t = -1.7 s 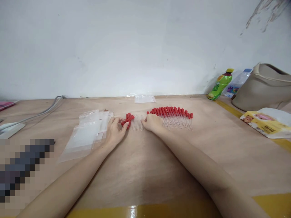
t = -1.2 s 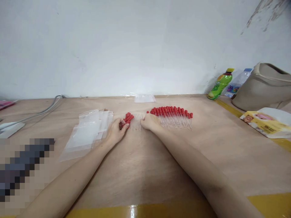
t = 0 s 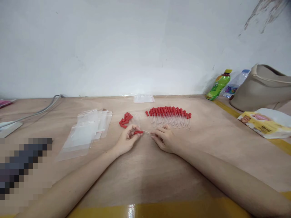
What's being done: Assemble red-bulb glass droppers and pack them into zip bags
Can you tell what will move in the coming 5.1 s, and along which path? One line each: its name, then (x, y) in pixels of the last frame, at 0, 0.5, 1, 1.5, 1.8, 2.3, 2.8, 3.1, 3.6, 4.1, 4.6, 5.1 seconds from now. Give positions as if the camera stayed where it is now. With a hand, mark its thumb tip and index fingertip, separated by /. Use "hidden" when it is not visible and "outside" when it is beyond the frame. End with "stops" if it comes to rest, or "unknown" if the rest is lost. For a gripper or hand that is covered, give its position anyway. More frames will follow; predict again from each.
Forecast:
red rubber bulb: (138, 132) (139, 133) (142, 137) (141, 136) (141, 138) (149, 119) (149, 112) stops
clear glass dropper tube: (148, 133) (148, 135) (151, 136) (150, 135) (150, 137) (156, 124) (150, 118) hidden hidden hidden hidden hidden
red rubber bulb: hidden hidden hidden hidden hidden (124, 126) (124, 126) (124, 126) (123, 127) (120, 126) (139, 133) (140, 135)
clear glass dropper tube: hidden hidden hidden hidden hidden hidden hidden hidden (142, 124) (156, 133) (148, 132) (148, 135)
left hand: (141, 134)/(139, 132) (143, 135)/(144, 133) (145, 140)/(146, 140) (145, 140)/(145, 138) (145, 140)/(146, 138) (144, 137)/(143, 131) (144, 138)/(144, 136) (144, 137)/(144, 136) (129, 127)/(128, 125) (125, 126)/(124, 126) (140, 135)/(140, 134) (142, 137)/(142, 138)
right hand: (154, 136)/(151, 135) (153, 139)/(150, 139) (156, 136)/(151, 137) (153, 135)/(153, 138) (152, 136)/(151, 139) (160, 127)/(159, 130) (150, 117)/(152, 118) (147, 116)/(152, 118) (142, 122)/(146, 124) (158, 135)/(159, 136) (155, 134)/(152, 134) (153, 135)/(149, 136)

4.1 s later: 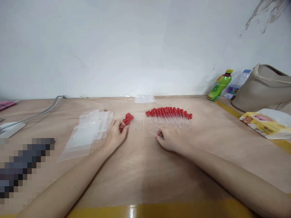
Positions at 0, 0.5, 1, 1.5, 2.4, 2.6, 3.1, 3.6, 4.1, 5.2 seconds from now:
red rubber bulb: (122, 127) (140, 134) (141, 135) (141, 137) (140, 138) (140, 136) (152, 110) (150, 112) hidden hidden
clear glass dropper tube: (157, 134) (150, 133) (149, 135) (151, 135) (149, 138) (148, 137) (155, 119) (151, 119) hidden hidden
red rubber bulb: hidden hidden hidden hidden hidden hidden hidden hidden (123, 124) (136, 127)
clear glass dropper tube: hidden (145, 122) (145, 122) (145, 122) (145, 122) (145, 122) (145, 122) (145, 122) (146, 124) (152, 129)
left hand: (127, 126)/(125, 126) (142, 135)/(142, 134) (143, 138)/(144, 138) (145, 140)/(145, 137) (145, 140)/(145, 138) (144, 139)/(144, 135) (144, 139)/(143, 134) (143, 137)/(143, 132) (127, 124)/(126, 123) (137, 129)/(137, 121)
right hand: (159, 136)/(160, 137) (156, 134)/(154, 134) (154, 135)/(150, 137) (157, 136)/(152, 135) (151, 137)/(149, 139) (152, 137)/(152, 140) (155, 115)/(157, 120) (149, 117)/(152, 119) (147, 124)/(149, 124) (158, 133)/(153, 130)

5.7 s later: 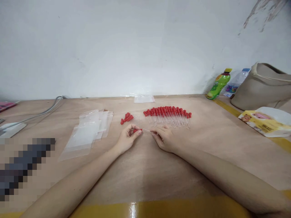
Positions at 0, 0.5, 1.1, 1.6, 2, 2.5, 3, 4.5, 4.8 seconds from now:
red rubber bulb: (137, 130) (139, 132) (140, 135) (140, 135) (140, 137) (146, 126) (150, 111) hidden hidden
clear glass dropper tube: (148, 131) (148, 133) (149, 133) (149, 135) (149, 136) (154, 128) (150, 119) hidden hidden
red rubber bulb: (122, 122) (122, 122) (122, 122) (122, 122) (122, 122) (122, 122) (122, 122) (141, 135) (140, 132)
left hand: (142, 132)/(139, 130) (143, 133)/(143, 133) (145, 137)/(145, 135) (144, 138)/(144, 136) (145, 139)/(145, 137) (145, 137)/(143, 130) (145, 138)/(144, 134) (142, 137)/(146, 136) (141, 133)/(142, 132)
right hand: (154, 135)/(150, 133) (153, 135)/(149, 135) (157, 133)/(151, 133) (154, 135)/(153, 137) (152, 136)/(151, 139) (157, 129)/(158, 132) (152, 115)/(154, 117) (160, 132)/(156, 129) (157, 134)/(153, 132)

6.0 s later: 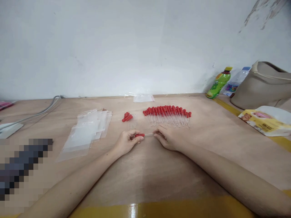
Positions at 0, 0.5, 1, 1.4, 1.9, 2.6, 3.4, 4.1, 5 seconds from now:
red rubber bulb: (140, 135) (140, 136) (139, 136) (148, 112) (145, 110) hidden hidden hidden hidden
clear glass dropper tube: (150, 134) (150, 136) (148, 136) (151, 121) (145, 118) hidden hidden hidden hidden
red rubber bulb: hidden hidden (124, 120) (124, 120) (124, 120) (120, 118) (137, 135) (136, 129) (138, 136)
clear glass dropper tube: hidden hidden hidden hidden (137, 121) (141, 124) (146, 135) (144, 131) (147, 135)
left hand: (144, 137)/(144, 136) (144, 139)/(145, 137) (143, 138)/(143, 135) (126, 123)/(125, 121) (126, 123)/(125, 118) (120, 120)/(121, 117) (139, 135)/(141, 131) (136, 130)/(138, 131) (141, 137)/(142, 138)
right hand: (156, 135)/(154, 135) (153, 135)/(152, 137) (151, 137)/(152, 139) (150, 116)/(151, 121) (144, 115)/(148, 117) (141, 126)/(143, 127) (149, 135)/(148, 137) (152, 133)/(148, 134) (153, 134)/(150, 136)

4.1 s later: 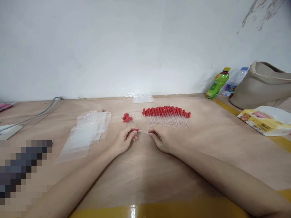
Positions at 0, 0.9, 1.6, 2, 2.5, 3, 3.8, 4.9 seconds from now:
red rubber bulb: (135, 130) (138, 137) (138, 139) (142, 131) (147, 111) hidden hidden hidden
clear glass dropper tube: (144, 132) (147, 136) (147, 138) (151, 135) (148, 120) hidden hidden hidden
red rubber bulb: hidden hidden hidden hidden hidden (125, 120) (130, 123) (136, 132)
clear glass dropper tube: hidden hidden hidden hidden hidden hidden (135, 129) (149, 138)
left hand: (136, 131)/(138, 132) (141, 138)/(142, 139) (142, 140)/(143, 139) (141, 136)/(140, 129) (141, 138)/(142, 137) (128, 123)/(128, 121) (129, 124)/(131, 120) (139, 133)/(137, 131)
right hand: (151, 134)/(148, 135) (153, 135)/(150, 137) (150, 136)/(151, 143) (153, 136)/(155, 141) (150, 115)/(151, 119) (140, 119)/(144, 122) (135, 132)/(134, 127) (152, 135)/(154, 137)

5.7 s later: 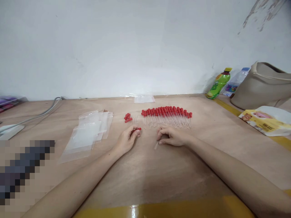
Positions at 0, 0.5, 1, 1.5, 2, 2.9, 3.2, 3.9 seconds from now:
red rubber bulb: (138, 129) (140, 133) (142, 138) (140, 134) (141, 136) (142, 135) (152, 113) hidden
clear glass dropper tube: (157, 142) (150, 131) (151, 137) (150, 133) (150, 135) (151, 136) (157, 120) hidden
left hand: (139, 131)/(140, 131) (143, 136)/(143, 132) (144, 139)/(146, 139) (144, 137)/(144, 133) (144, 138)/(145, 137) (144, 137)/(145, 132) (143, 137)/(143, 130) (129, 123)/(129, 121)
right hand: (160, 143)/(159, 141) (154, 133)/(153, 133) (153, 137)/(155, 139) (156, 134)/(155, 134) (155, 134)/(153, 137) (152, 137)/(156, 142) (154, 118)/(157, 123) (139, 120)/(143, 122)

